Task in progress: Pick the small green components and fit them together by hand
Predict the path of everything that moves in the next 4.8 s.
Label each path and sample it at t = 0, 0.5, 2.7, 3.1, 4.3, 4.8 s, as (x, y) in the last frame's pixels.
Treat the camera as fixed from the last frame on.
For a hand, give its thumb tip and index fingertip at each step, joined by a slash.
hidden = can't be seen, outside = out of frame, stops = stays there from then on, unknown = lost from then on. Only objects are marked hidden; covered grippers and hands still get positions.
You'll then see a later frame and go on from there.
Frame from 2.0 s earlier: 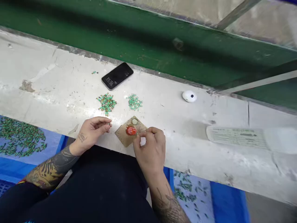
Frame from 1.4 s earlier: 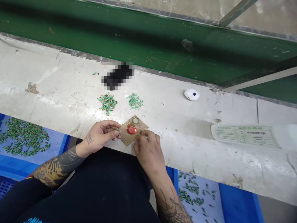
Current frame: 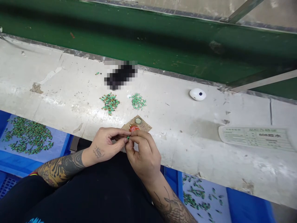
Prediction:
left hand: (127, 140)/(133, 134) (128, 143)/(135, 142) unknown
right hand: (130, 139)/(128, 139) (130, 149)/(126, 148) unknown

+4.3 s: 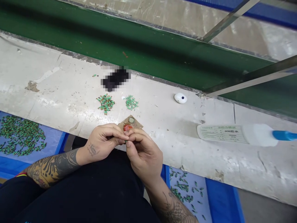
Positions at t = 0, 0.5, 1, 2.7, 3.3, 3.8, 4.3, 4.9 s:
left hand: (127, 139)/(130, 141) (129, 142)/(130, 144) (125, 148)/(126, 150) (78, 106)/(77, 104) (77, 111)/(77, 107) (77, 107)/(77, 103) (88, 100)/(91, 98) (102, 128)/(106, 128)
right hand: (128, 140)/(126, 142) (128, 142)/(127, 145) (125, 148)/(124, 152) unknown

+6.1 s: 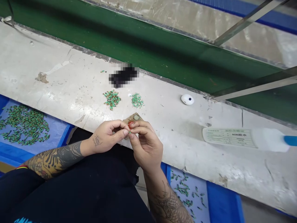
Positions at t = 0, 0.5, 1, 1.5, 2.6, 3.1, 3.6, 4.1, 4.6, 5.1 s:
tiny light green component: (129, 132) (128, 134) (128, 137) (141, 133) (137, 127) (139, 132) (133, 134) (133, 133) (131, 133) hidden
small green and red component: hidden hidden hidden hidden (112, 106) (122, 122) (131, 133) (131, 133) (130, 133) (131, 137)
left hand: (129, 131)/(129, 134) (128, 132)/(127, 135) (127, 135)/(126, 137) (106, 105)/(108, 102) (114, 108)/(112, 105) (125, 123)/(124, 119) (134, 134)/(133, 130) (134, 135)/(134, 130) (133, 135)/(134, 130) (133, 137)/(136, 134)
right hand: (130, 133)/(130, 133) (131, 132)/(127, 133) (130, 138)/(128, 139) (142, 134)/(141, 134) (138, 129)/(137, 129) (140, 132)/(139, 133) (135, 134)/(134, 136) (134, 134)/(133, 135) (133, 134)/(132, 135) (132, 137)/(131, 137)

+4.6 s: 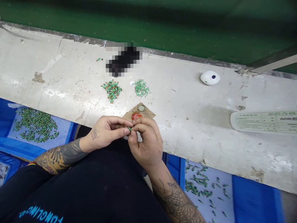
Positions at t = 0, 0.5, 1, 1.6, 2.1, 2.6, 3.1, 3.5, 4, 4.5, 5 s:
small green and red component: (129, 129) (131, 133) (133, 133) (135, 132) (136, 135) (134, 132) (132, 134) (134, 134) (135, 135) (133, 137) (132, 137)
left hand: (133, 132)/(134, 125) (132, 133)/(136, 130) (133, 134)/(139, 130) (138, 134)/(141, 129) (137, 135)/(143, 134) (135, 133)/(142, 130) (132, 133)/(140, 131) (134, 135)/(143, 132) (133, 136)/(142, 133) (132, 136)/(141, 137) (134, 139)/(140, 136)
right hand: (133, 129)/(131, 132) (133, 133)/(130, 134) (133, 135)/(129, 134) (137, 134)/(134, 134) (136, 135)/(141, 136) (135, 134)/(139, 134) (134, 136)/(136, 134) (134, 136)/(138, 135) (135, 137)/(138, 138) (134, 139)/(136, 141) (134, 140)/(134, 140)

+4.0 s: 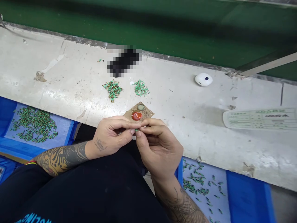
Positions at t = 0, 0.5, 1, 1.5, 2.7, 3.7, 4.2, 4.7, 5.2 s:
small green and red component: (136, 130) (135, 132) (134, 132) (136, 133) (186, 163) hidden hidden hidden hidden
left hand: (135, 131)/(144, 128) (134, 131)/(143, 131) (136, 133)/(142, 130) (136, 133)/(143, 132) (162, 151)/(167, 153) (106, 107)/(108, 106) (107, 107)/(109, 108) (107, 107)/(109, 108) (117, 112)/(120, 113)
right hand: (136, 132)/(140, 133) (136, 134)/(138, 135) (136, 135)/(137, 134) (137, 135)/(138, 135) (183, 162)/(182, 160) (154, 94)/(150, 94) (153, 92)/(150, 94) (153, 93)/(148, 95) (147, 100)/(144, 103)

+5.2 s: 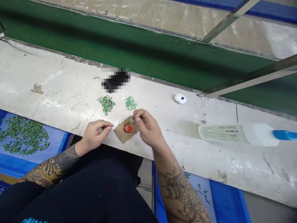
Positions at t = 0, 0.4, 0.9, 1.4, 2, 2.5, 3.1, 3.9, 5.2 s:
tiny light green component: (134, 118) (134, 122) (134, 129) (135, 135) (135, 132) (133, 131) (134, 132) (128, 140) hidden
small green and red component: hidden hidden hidden hidden hidden (113, 121) (114, 121) (126, 140) (126, 142)
left hand: (111, 125)/(114, 125) (131, 133)/(127, 136) (125, 137)/(125, 139) (113, 120)/(113, 119) (107, 114)/(108, 114) (114, 120)/(117, 119) (116, 121)/(116, 118) (128, 142)/(127, 137) (127, 145)/(129, 142)
right hand: (137, 116)/(135, 118) (131, 133)/(129, 132) (128, 137)/(127, 138) (136, 137)/(134, 136) (136, 133)/(136, 133) (135, 132)/(134, 133) (135, 133)/(135, 133) (129, 140)/(128, 142) (127, 145)/(124, 147)

